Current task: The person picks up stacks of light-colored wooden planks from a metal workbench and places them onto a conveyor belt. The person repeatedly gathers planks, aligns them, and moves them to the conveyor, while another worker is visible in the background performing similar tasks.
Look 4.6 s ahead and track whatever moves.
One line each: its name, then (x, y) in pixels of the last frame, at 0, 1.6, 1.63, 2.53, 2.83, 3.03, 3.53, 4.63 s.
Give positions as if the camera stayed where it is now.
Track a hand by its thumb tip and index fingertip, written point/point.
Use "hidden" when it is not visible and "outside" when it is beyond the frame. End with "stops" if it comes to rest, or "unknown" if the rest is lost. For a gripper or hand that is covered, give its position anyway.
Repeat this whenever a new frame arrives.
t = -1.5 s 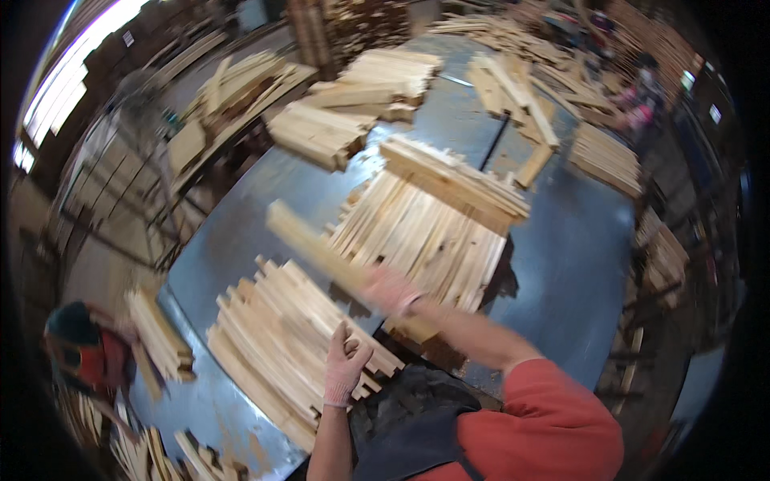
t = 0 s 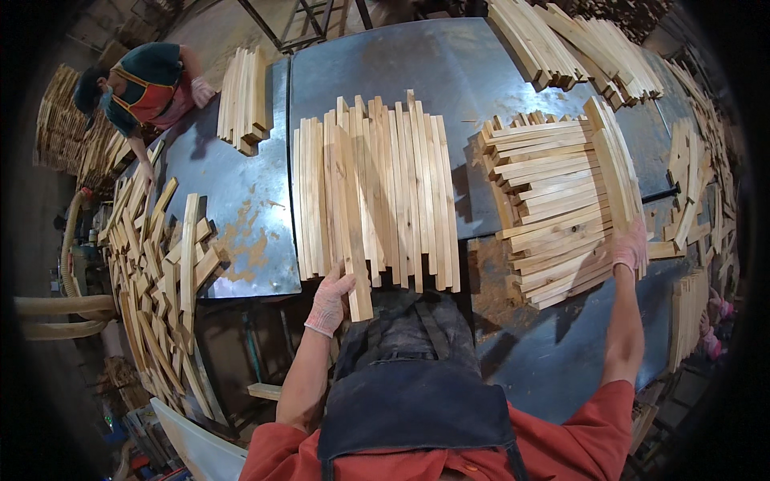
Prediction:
narrow tan wooden plank: (349, 222) (331, 195) (331, 195) (329, 190) (320, 179) (315, 178) (260, 320) (295, 391)
left hand: (353, 275)/(355, 258) (337, 282)/(326, 242) (336, 283)/(327, 242) (334, 265)/(331, 239) (338, 252)/(321, 216) (341, 208)/(321, 188) (279, 336)/(277, 333) (275, 387)/(277, 389)
right hand: (621, 229)/(637, 215) (399, 251)/(419, 230) (399, 252)/(419, 231) (324, 133)/(328, 114) (327, 116)/(318, 95) (307, 97)/(295, 72) (314, 267)/(317, 239) (376, 364)/(387, 352)

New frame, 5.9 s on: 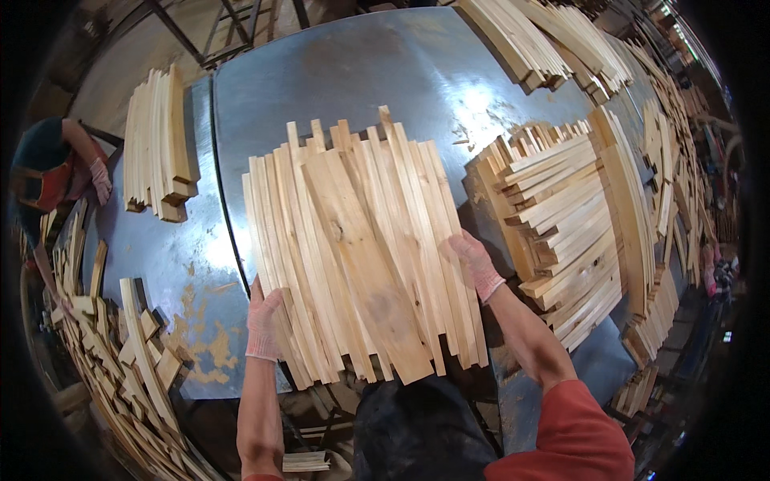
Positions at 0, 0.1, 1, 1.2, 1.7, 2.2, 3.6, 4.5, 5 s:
bundle of pale wooden planks: (361, 253) (360, 253) (316, 377) (288, 436) outside outside outside outside outside
wide knotted wooden plank: (365, 265) (366, 265) (335, 395) (315, 455) outside outside outside stops
left hand: (277, 289)/(268, 271) (277, 286)/(274, 276) (277, 432)/(265, 405) outside/(264, 466) outside outside outside outside outside
right hand: (451, 237)/(444, 228) (450, 240)/(440, 232) (431, 334)/(399, 328) (395, 378)/(367, 367) outside outside outside outside outside

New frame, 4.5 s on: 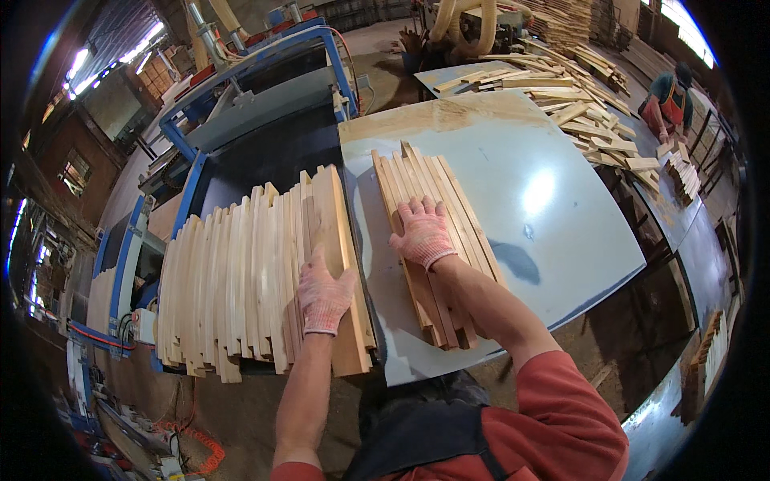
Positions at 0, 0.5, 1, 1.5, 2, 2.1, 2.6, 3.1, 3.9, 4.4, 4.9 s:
bundle of pale wooden planks: (325, 271) (322, 270) (316, 271) (309, 267) (319, 271) (319, 271) (319, 271) (319, 271) (319, 271) (319, 271) hidden
small bundle of wooden planks: (436, 247) (434, 247) (448, 231) stops
reddish-brown wooden plank: hidden hidden hidden (294, 258) (299, 238) (293, 237) (236, 252) (197, 296) (247, 351) (386, 436) outside
left hand: (349, 272)/(319, 250) (410, 262)/(384, 248) (292, 365)/(307, 344) (362, 369)/(344, 315) (368, 379)/(350, 321) (368, 370)/(341, 311) (331, 316)/(310, 262) (289, 351)/(262, 301) (153, 330)/(140, 323) (298, 394)/(308, 383) (515, 450)/(527, 429)
right hand: (395, 236)/(405, 204) (408, 228)/(413, 204) (341, 261)/(362, 262) (328, 195)/(334, 179) (319, 167)/(321, 158) (314, 163)/(314, 150) (354, 205)/(363, 203) (257, 316)/(276, 284) (314, 343)/(313, 341) (392, 433)/(393, 412) outside/(513, 446)

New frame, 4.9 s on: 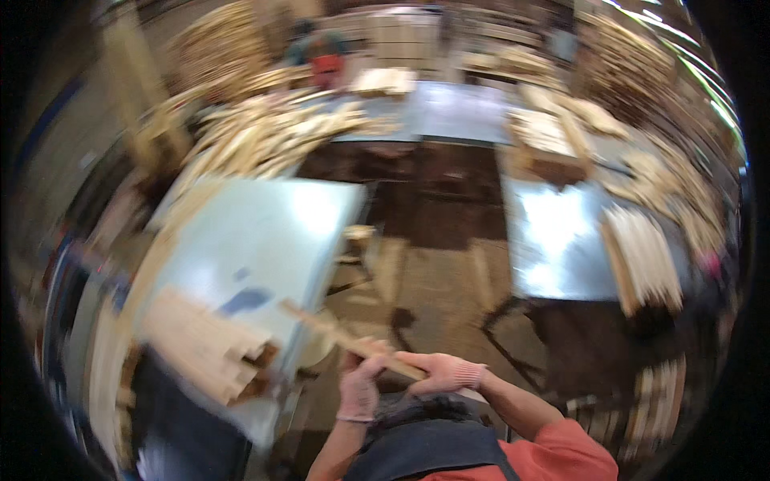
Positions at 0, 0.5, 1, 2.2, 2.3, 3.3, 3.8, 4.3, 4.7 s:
reddish-brown wooden plank: (379, 355) (394, 270) (406, 221) (306, 249) (315, 237) (351, 261) stops
bundle of pale wooden planks: (638, 259) (638, 259) (638, 259) (638, 259) (638, 259) (638, 259) (638, 259) (638, 259) (661, 284)
left hand: (378, 358)/(373, 341) (376, 267)/(373, 257) (299, 227)/(283, 215) (272, 236)/(245, 231) (275, 238)/(249, 230) (287, 208)/(279, 209) (507, 270)/(504, 269) (606, 321)/(592, 312) (629, 297)/(625, 302)
right hand: (412, 392)/(395, 357) (425, 336)/(426, 319) (441, 275)/(445, 270) (342, 266)/(349, 269) (354, 260)/(360, 266) (504, 385)/(501, 393) (597, 378)/(592, 385) (672, 330)/(678, 337) (677, 321)/(680, 328)

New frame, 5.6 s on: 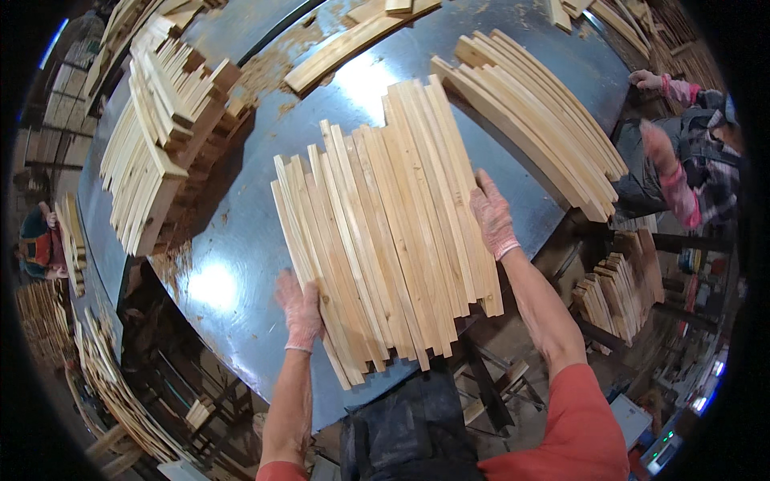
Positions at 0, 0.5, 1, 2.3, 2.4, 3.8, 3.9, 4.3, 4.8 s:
bundle of pale wooden planks: (385, 228) (384, 258) (333, 342) outside outside outside outside outside outside
left hand: (309, 286)/(290, 271) (314, 301)/(314, 286) (292, 401)/(292, 379) outside outside outside outside outside outside
right hand: (479, 190)/(485, 176) (464, 228)/(458, 221) (412, 310)/(404, 296) outside outside outside outside outside outside

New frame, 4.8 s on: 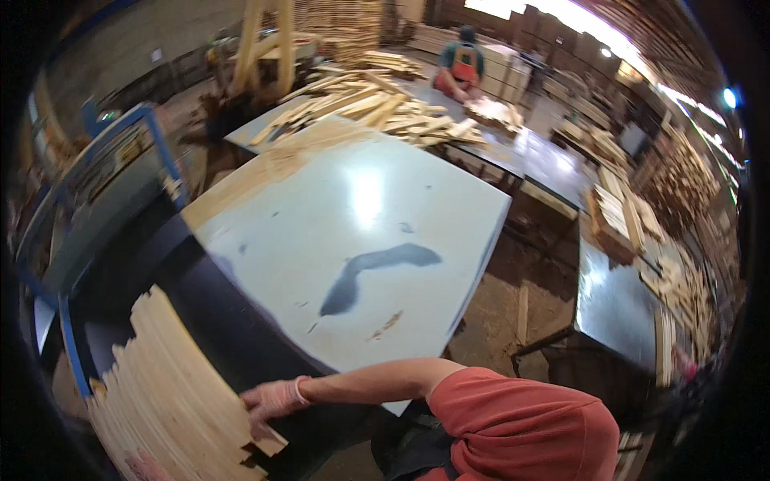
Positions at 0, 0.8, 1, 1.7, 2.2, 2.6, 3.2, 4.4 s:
left hand: (148, 448)/(138, 450) (494, 314)/(495, 306) (512, 303)/(513, 299) (537, 228)/(531, 228) (537, 214)/(528, 219) (544, 185)/(538, 188) (529, 146)/(522, 147) (510, 117)/(502, 109)
right hand: (244, 426)/(244, 421) (529, 365)/(529, 368) (550, 361)/(553, 366) (557, 323)/(559, 326) (550, 298)/(548, 302) (565, 240)/(564, 244) (562, 201)/(560, 202) (553, 178)/(550, 188)

